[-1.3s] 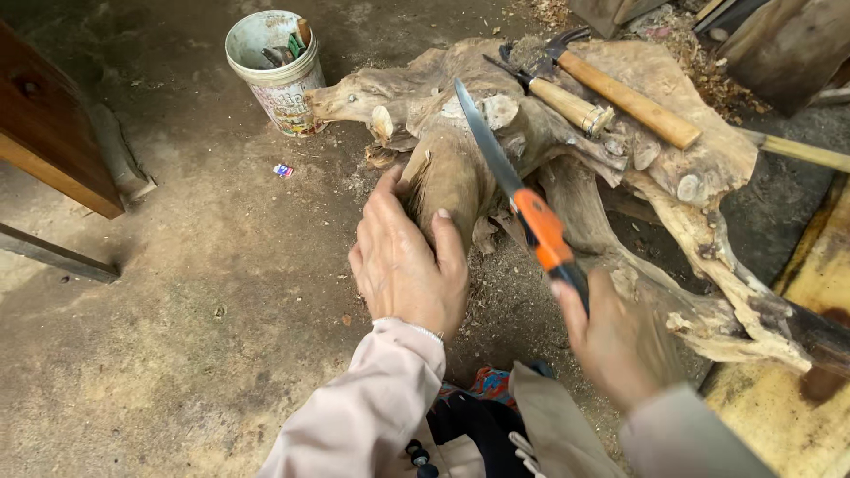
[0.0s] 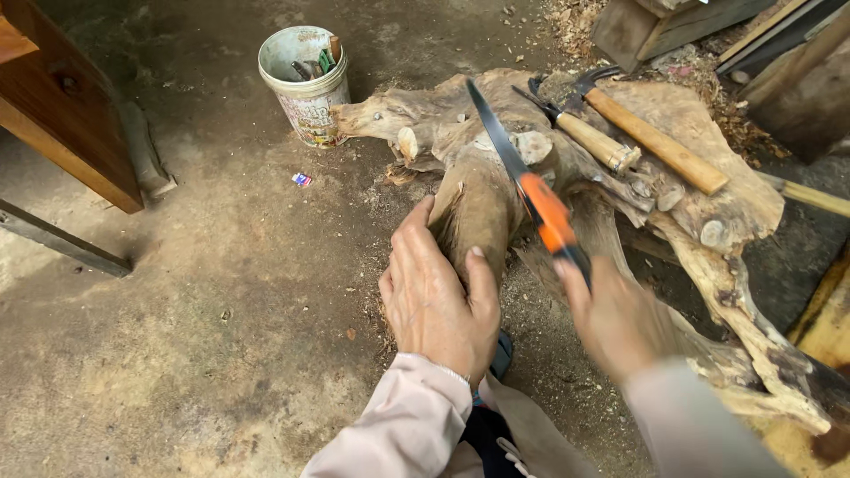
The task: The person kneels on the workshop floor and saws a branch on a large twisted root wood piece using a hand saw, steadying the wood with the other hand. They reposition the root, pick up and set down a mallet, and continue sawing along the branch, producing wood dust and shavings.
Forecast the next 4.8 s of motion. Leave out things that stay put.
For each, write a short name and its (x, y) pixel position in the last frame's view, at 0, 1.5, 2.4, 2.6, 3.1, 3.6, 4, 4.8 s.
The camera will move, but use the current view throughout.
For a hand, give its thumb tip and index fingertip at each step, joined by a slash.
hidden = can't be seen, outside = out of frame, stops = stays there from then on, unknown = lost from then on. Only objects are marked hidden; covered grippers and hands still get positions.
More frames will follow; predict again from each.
orange and black hand saw: (539, 206) (536, 201) (562, 248) (558, 256) (561, 251) (570, 249) (549, 198) (567, 229)
right hand: (567, 273)/(596, 288) (565, 271)/(588, 283) (594, 314)/(610, 307) (592, 333)/(619, 331) (588, 318)/(607, 329) (598, 319)/(627, 333) (566, 254)/(600, 268) (593, 297)/(619, 301)

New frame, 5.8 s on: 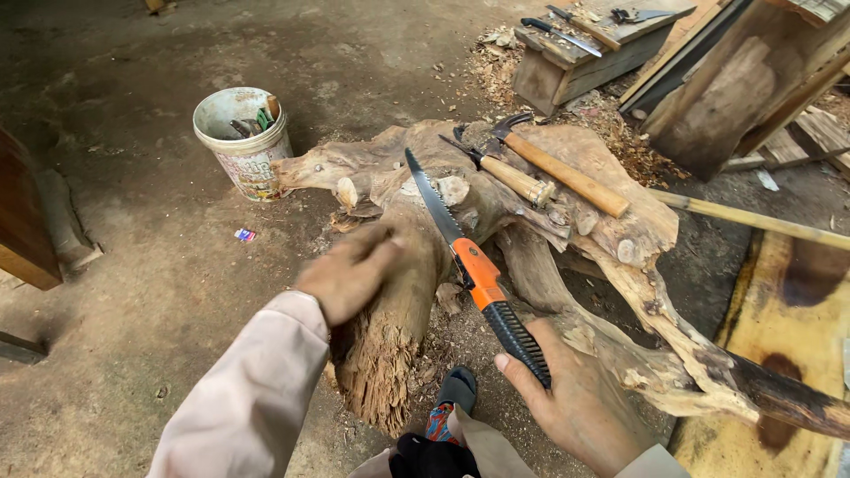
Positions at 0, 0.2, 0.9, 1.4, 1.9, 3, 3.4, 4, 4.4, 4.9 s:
orange and black hand saw: (473, 266) (473, 265) (467, 261) (472, 244) (474, 243) (479, 272) (478, 265) (474, 238) (494, 271) (494, 263)
left hand: (398, 249)/(379, 227) (333, 254)/(312, 243) (421, 311)/(409, 275) (412, 295)/(385, 264) (414, 291)/(393, 266) (429, 311)/(403, 248) (432, 311)/(403, 241) (439, 317)/(414, 245) (444, 320)/(419, 246) (447, 333)/(425, 252)
right hand: (500, 360)/(522, 339) (498, 353)/(518, 342) (501, 347)/(518, 329) (505, 317)/(538, 320) (514, 310)/(542, 321) (508, 353)/(536, 341) (503, 337)/(539, 349) (504, 310)/(538, 321) (523, 343)/(555, 355) (520, 338)/(555, 347)

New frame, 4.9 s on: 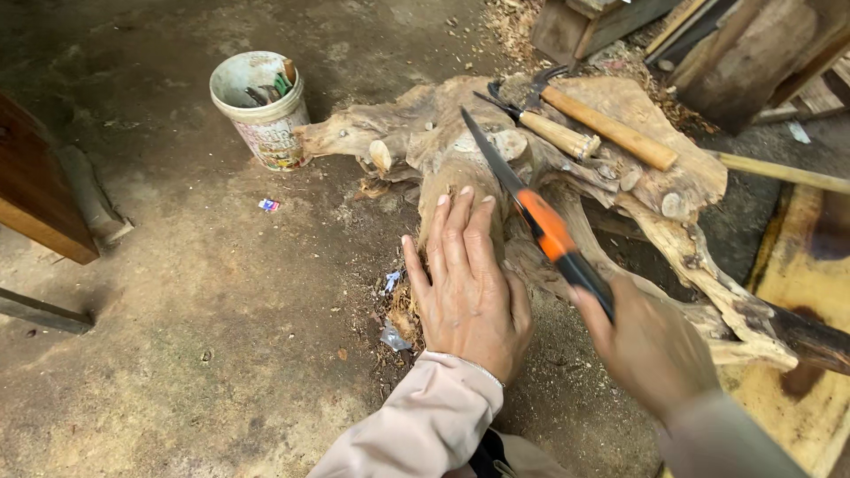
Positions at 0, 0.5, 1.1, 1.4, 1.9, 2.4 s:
orange and black hand saw: (541, 218) (529, 199) (504, 165) (540, 211) (534, 203) (520, 194)
right hand: (571, 290)/(603, 299) (563, 266)/(595, 273) (531, 228)/(563, 235) (566, 277)/(598, 289) (569, 272)/(601, 283) (553, 267)/(583, 266)

